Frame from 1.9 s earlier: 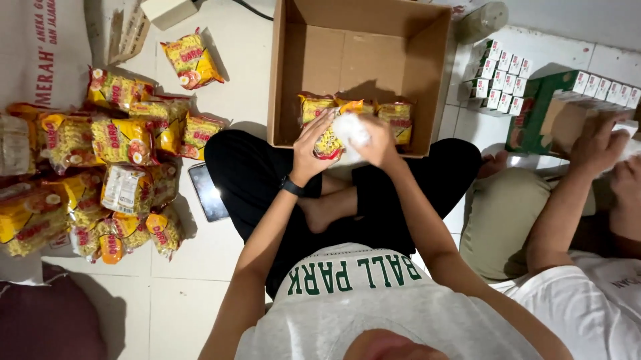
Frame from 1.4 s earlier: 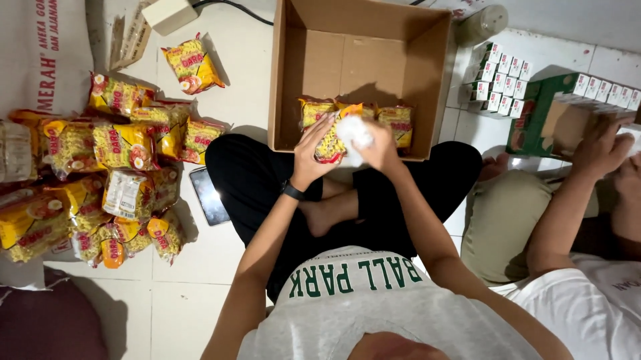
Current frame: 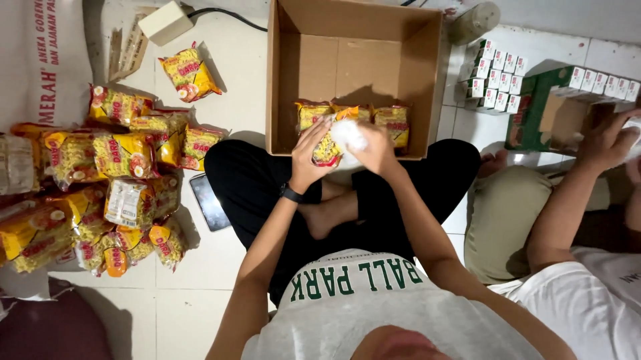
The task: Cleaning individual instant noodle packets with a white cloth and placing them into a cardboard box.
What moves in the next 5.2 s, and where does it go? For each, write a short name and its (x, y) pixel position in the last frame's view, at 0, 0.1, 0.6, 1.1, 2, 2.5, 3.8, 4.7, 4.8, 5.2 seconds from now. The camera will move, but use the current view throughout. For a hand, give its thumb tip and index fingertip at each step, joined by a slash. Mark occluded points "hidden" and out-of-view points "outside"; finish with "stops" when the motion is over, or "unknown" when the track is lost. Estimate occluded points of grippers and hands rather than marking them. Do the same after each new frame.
yellow instant noodle packet: (329, 143) (331, 141) (333, 140) (332, 141) (330, 141) (331, 140) (327, 145) (328, 149) (337, 131) (328, 144)
white cloth: (348, 137) (356, 125) (355, 116) (349, 114) (353, 123) (352, 125) (334, 131) (334, 137) (335, 152) (338, 132)
right hand: (346, 146)/(351, 133) (353, 134)/(361, 125) (357, 124)/(362, 110) (349, 122)/(352, 107) (354, 130)/(356, 120) (352, 134)/(355, 123) (334, 144)/(335, 130) (339, 148)/(339, 134) (339, 159)/(337, 144) (341, 141)/(341, 131)

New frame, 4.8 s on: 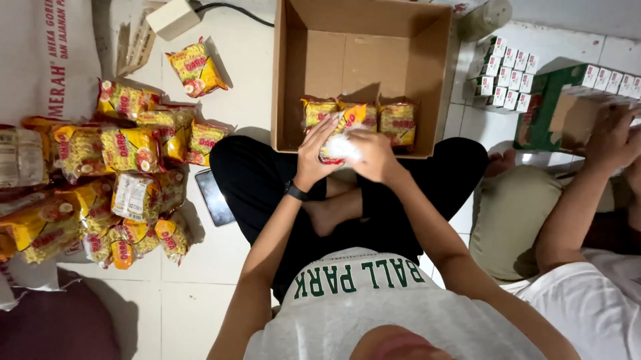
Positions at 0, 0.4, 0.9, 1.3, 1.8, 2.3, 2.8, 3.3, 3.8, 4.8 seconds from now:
yellow instant noodle packet: (343, 128) (333, 141) (335, 138) (335, 128) (330, 121) (327, 124) (330, 127) (330, 121) (323, 119) (381, 104)
white cloth: (340, 149) (343, 129) (349, 126) (361, 127) (333, 151) (333, 150) (337, 150) (333, 150) (354, 140) (368, 159)
left hand: (348, 156)/(338, 122) (348, 151)/(336, 122) (347, 151)/(335, 123) (346, 149)/(330, 114) (306, 131)/(301, 119) (308, 128)/(299, 117) (299, 126)/(324, 123) (296, 121)/(324, 117) (302, 122)/(307, 116) (285, 337)/(336, 320)
right hand: (344, 156)/(342, 141) (346, 138)/(347, 128) (349, 133)/(354, 128) (359, 135)/(365, 119) (335, 154)/(341, 151) (332, 151)/(338, 145) (332, 153)/(337, 151) (320, 156)/(334, 151) (345, 141)/(361, 120) (397, 115)/(377, 98)

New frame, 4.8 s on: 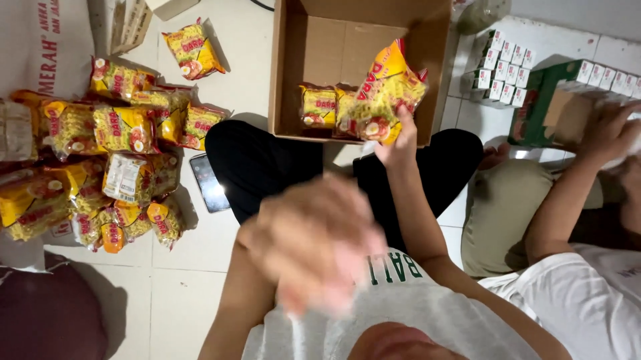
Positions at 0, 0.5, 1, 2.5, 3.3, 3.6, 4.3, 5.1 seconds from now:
yellow instant noodle packet: (384, 94) (375, 110) (382, 117) (375, 122) (378, 118) (378, 115) (329, 120) (300, 136)
white cloth: (369, 149) (363, 160) hidden hidden hidden hidden (354, 129) (294, 164)
left hand: (290, 313)/(342, 296) (287, 309)/(340, 308) (329, 288)/(368, 303) (422, 341)/(438, 348) (397, 294)/(445, 294) (362, 294)/(420, 266) (342, 123)/(311, 96) (272, 125)/(300, 125)
right hand: (400, 105)/(380, 88) (394, 114)/(378, 103) (398, 118)/(366, 99) (396, 130)/(377, 104) (402, 123)/(381, 106) (401, 119)/(379, 104) (348, 135)/(352, 114) (286, 168)/(296, 157)

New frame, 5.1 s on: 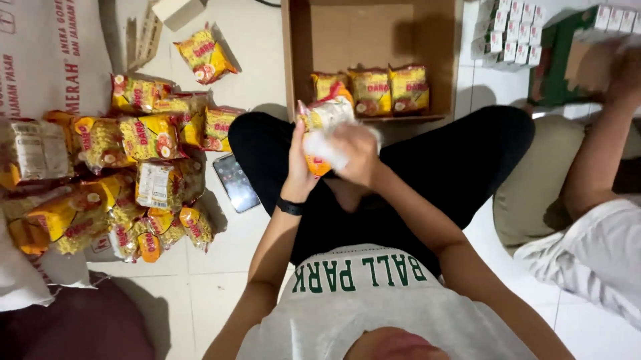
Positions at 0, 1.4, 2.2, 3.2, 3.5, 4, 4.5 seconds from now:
yellow instant noodle packet: (325, 122) (327, 149) (383, 60) (370, 25) (368, 14) stops
white cloth: (327, 148) (479, 134) (404, 60) (384, 19) (385, 24) outside (384, 28)
left hand: (298, 114)/(323, 112) (323, 180)/(313, 114) (393, 101)/(386, 23) (381, 65)/outside (377, 61)/outside (375, 62)/outside (370, 65)/outside
right hand: (319, 153)/(328, 141) (504, 168)/(504, 130) (408, 60)/(405, 48) (386, 31)/(386, 40) (380, 34)/(382, 45) (392, 22)/(391, 25) (381, 43)/(371, 37)

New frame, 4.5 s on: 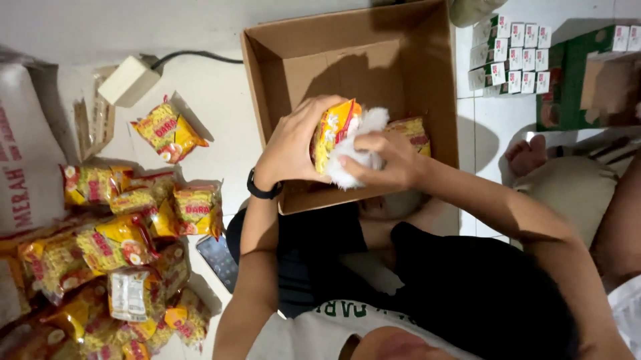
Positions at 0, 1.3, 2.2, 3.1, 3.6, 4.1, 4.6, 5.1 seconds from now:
yellow instant noodle packet: (335, 133) (326, 121) (325, 123) stops
white cloth: (356, 152) (333, 153) (335, 128) (342, 121) (332, 150) (329, 143) (342, 107) (333, 131)
left hand: (345, 181)/(344, 106) (333, 162)/(330, 96) (331, 159)/(334, 94) (329, 160)/(332, 92) (326, 165)/(332, 96) (329, 161)/(329, 95) (332, 156)/(327, 91) (334, 156)/(332, 94)
right hand: (353, 169)/(341, 162) (347, 165)/(331, 155) (343, 142)/(338, 134) (353, 142)/(345, 123) (341, 159)/(340, 151) (333, 153)/(336, 151) (342, 110)/(347, 111) (337, 134)/(339, 135)

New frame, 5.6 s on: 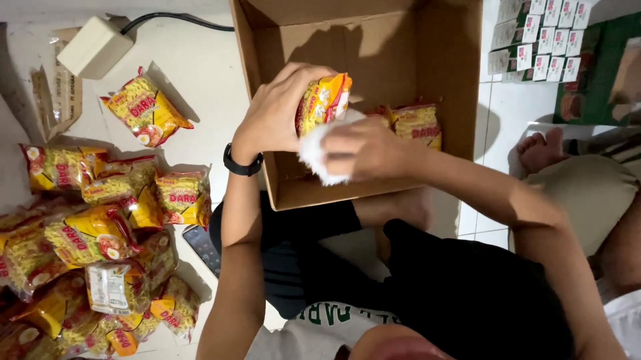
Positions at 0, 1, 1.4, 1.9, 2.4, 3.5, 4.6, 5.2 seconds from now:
yellow instant noodle packet: (322, 106) (318, 115) (317, 114) (319, 117) (325, 109) (319, 114) (320, 113) (316, 121)
white cloth: (322, 150) (335, 112) (337, 104) (339, 107) (329, 144) (340, 106) (332, 123) (335, 107)
left hand: (332, 138)/(328, 76) (329, 153)/(329, 78) stops
right hand: (324, 152)/(334, 159) (334, 115)/(342, 123) (337, 107)/(347, 119) (336, 121)/(346, 121) (326, 160)/(336, 157) (338, 122)/(348, 119) (334, 138)/(342, 139) (332, 122)/(343, 123)

